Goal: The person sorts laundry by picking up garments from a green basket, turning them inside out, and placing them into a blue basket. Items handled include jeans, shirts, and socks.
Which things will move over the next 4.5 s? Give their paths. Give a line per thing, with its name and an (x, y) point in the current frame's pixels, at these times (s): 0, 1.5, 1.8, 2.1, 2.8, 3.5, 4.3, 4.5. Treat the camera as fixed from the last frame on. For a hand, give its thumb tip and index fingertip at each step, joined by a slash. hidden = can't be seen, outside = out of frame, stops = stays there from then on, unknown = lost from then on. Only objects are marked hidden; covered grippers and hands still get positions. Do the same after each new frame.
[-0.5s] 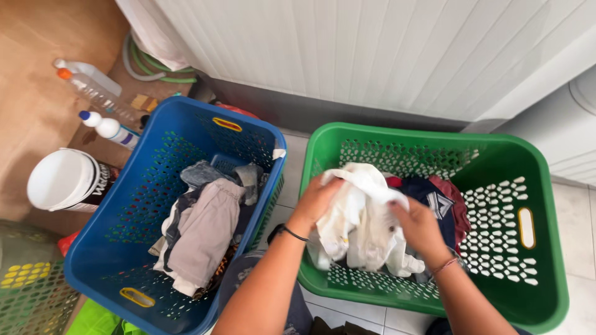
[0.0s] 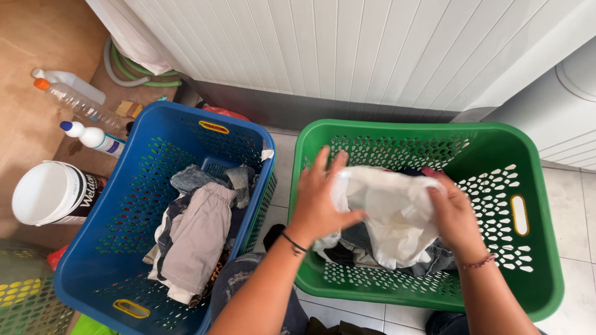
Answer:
white garment: (389, 212) (371, 202) (371, 200) (370, 199) (364, 206) (363, 214) (368, 207) (371, 213)
left hand: (361, 210)/(341, 156) (359, 199)/(363, 199) (366, 214)/(364, 212) (338, 186)/(345, 184) (354, 193)/(354, 198) (362, 198)/(358, 202) (383, 228)/(368, 186) (383, 236)/(370, 181)
right hand: (432, 192)/(422, 181) (408, 198)/(394, 195) (402, 203)/(387, 199) (417, 190)/(405, 184) (385, 205)/(388, 202) (380, 215)/(382, 205) (385, 216)/(384, 220) (400, 211)/(397, 211)

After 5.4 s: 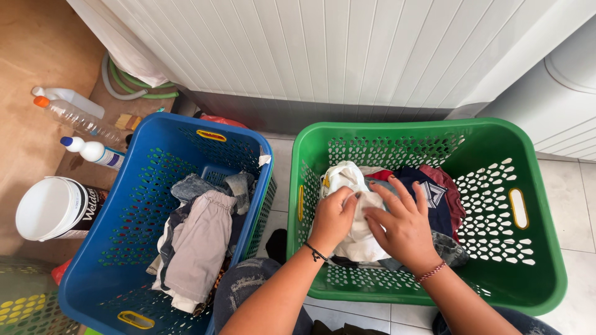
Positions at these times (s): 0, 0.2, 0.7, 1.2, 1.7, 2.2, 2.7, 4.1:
white garment: (356, 216) (356, 216) (364, 216) (360, 216) (361, 213) (355, 210) (354, 207) (359, 202)
left hand: (356, 195)/(355, 197) (355, 192)/(354, 196) (363, 199)/(359, 197) (361, 203)/(359, 202) (345, 191)/(359, 190) (348, 192)/(344, 197) (325, 176)/(326, 185) (342, 185)/(346, 190)
right hand: (370, 218)/(368, 212) (372, 218)/(370, 206) (385, 211)/(385, 206) (375, 224)/(375, 220) (404, 217)/(400, 212) (384, 223)/(387, 215) (392, 224)/(390, 217) (374, 228)/(374, 222)

